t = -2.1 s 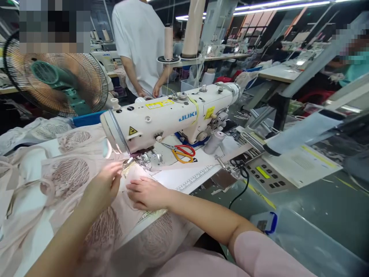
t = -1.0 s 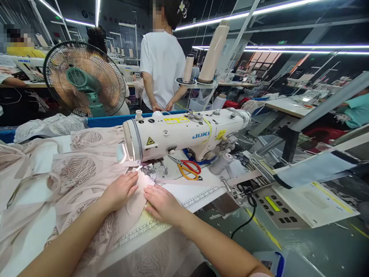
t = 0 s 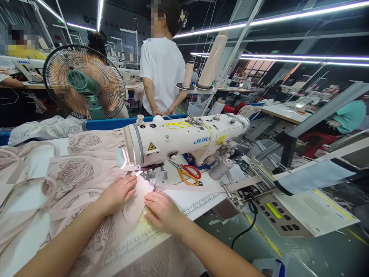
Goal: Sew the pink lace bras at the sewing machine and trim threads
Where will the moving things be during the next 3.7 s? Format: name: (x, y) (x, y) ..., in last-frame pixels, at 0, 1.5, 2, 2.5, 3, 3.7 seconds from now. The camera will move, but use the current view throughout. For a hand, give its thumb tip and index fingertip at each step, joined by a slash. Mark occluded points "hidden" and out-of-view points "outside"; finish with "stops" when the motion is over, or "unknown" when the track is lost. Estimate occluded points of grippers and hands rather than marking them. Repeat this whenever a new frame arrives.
pink lace bra: (82, 199) (86, 187) (87, 182) (84, 179) (78, 190) (49, 192)
left hand: (133, 190)/(138, 182) (132, 197)/(142, 193) (129, 190)/(140, 188) (126, 183)/(136, 182) (92, 240)/(93, 228) (81, 231)/(85, 212)
right hand: (146, 216)/(143, 206) (144, 215)/(141, 198) (143, 216)/(142, 199) unknown

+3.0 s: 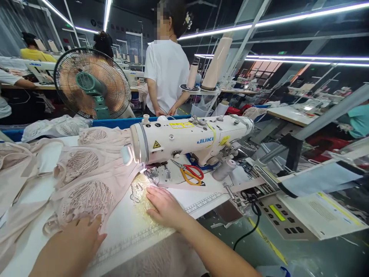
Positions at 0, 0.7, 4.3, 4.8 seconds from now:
pink lace bra: (88, 183) (78, 176) (87, 161) (87, 161)
pink lace bra: hidden hidden (126, 266) (99, 230)
left hand: (97, 233)/(99, 222) (87, 224)/(90, 207) unknown
right hand: (147, 212)/(145, 197) (148, 212)/(144, 199) (167, 240)/(164, 232) (147, 195)/(143, 191)

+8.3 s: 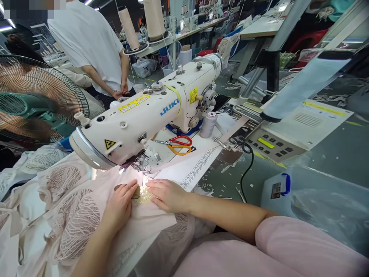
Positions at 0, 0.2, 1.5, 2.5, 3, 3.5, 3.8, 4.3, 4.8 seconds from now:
pink lace bra: (84, 239) (83, 239) (84, 241) (93, 235) (81, 263) (86, 232) (83, 229) (77, 229) (79, 228)
left hand: (128, 195)/(139, 186) (127, 192)/(137, 185) (125, 190)/(137, 184) (102, 221)/(106, 206) (53, 240)/(65, 228) unknown
right hand: (151, 200)/(147, 192) (151, 200)/(147, 193) (151, 200)/(147, 194) (163, 227)/(159, 217) (168, 217)/(165, 219) (149, 185)/(147, 182) (141, 212)/(139, 198) (142, 220)/(133, 207) (157, 217)/(148, 205)

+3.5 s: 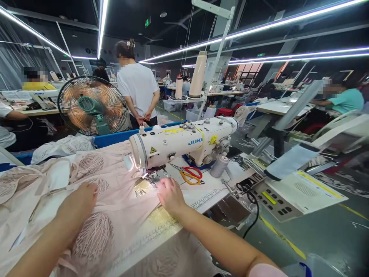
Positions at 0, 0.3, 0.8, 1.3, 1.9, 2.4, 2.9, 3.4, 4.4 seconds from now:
pink lace bra: (98, 212) (93, 210) (92, 205) (93, 205) (96, 204) (96, 203) (96, 202) (96, 203) (93, 200)
right hand: (159, 196)/(157, 193) (143, 219)/(145, 206) (142, 227)/(138, 211) (157, 230)/(152, 215) (156, 233)/(150, 214) (155, 226)/(152, 207) stops

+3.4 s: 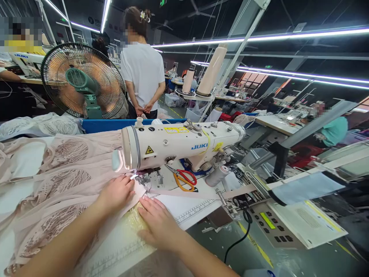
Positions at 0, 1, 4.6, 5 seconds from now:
pink lace bra: (66, 204) (62, 200) (96, 158) (96, 158)
pink lace bra: hidden hidden (87, 234) (55, 245)
left hand: (133, 189)/(134, 183) (129, 192)/(136, 193) unknown
right hand: (137, 235)/(137, 210) (138, 234)/(138, 211) (136, 199)/(135, 198) (143, 218)/(144, 213)

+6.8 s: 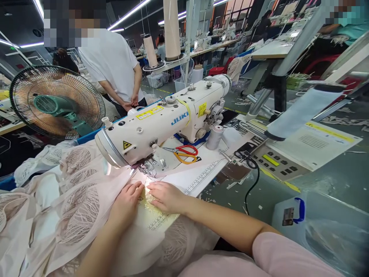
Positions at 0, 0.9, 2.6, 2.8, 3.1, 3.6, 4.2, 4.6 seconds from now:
pink lace bra: (86, 227) (89, 227) (96, 225) (99, 226) (100, 214) (98, 217) (95, 216) (92, 216)
left hand: (134, 195)/(144, 187) (130, 192)/(140, 182) (66, 224)/(71, 231) unknown
right hand: (150, 204)/(148, 195) (151, 201)/(149, 194) (147, 192)/(144, 193) (146, 197)/(144, 197) (143, 213)/(138, 203) (141, 205)/(136, 199) (154, 205)/(147, 199) (155, 204)/(148, 198)

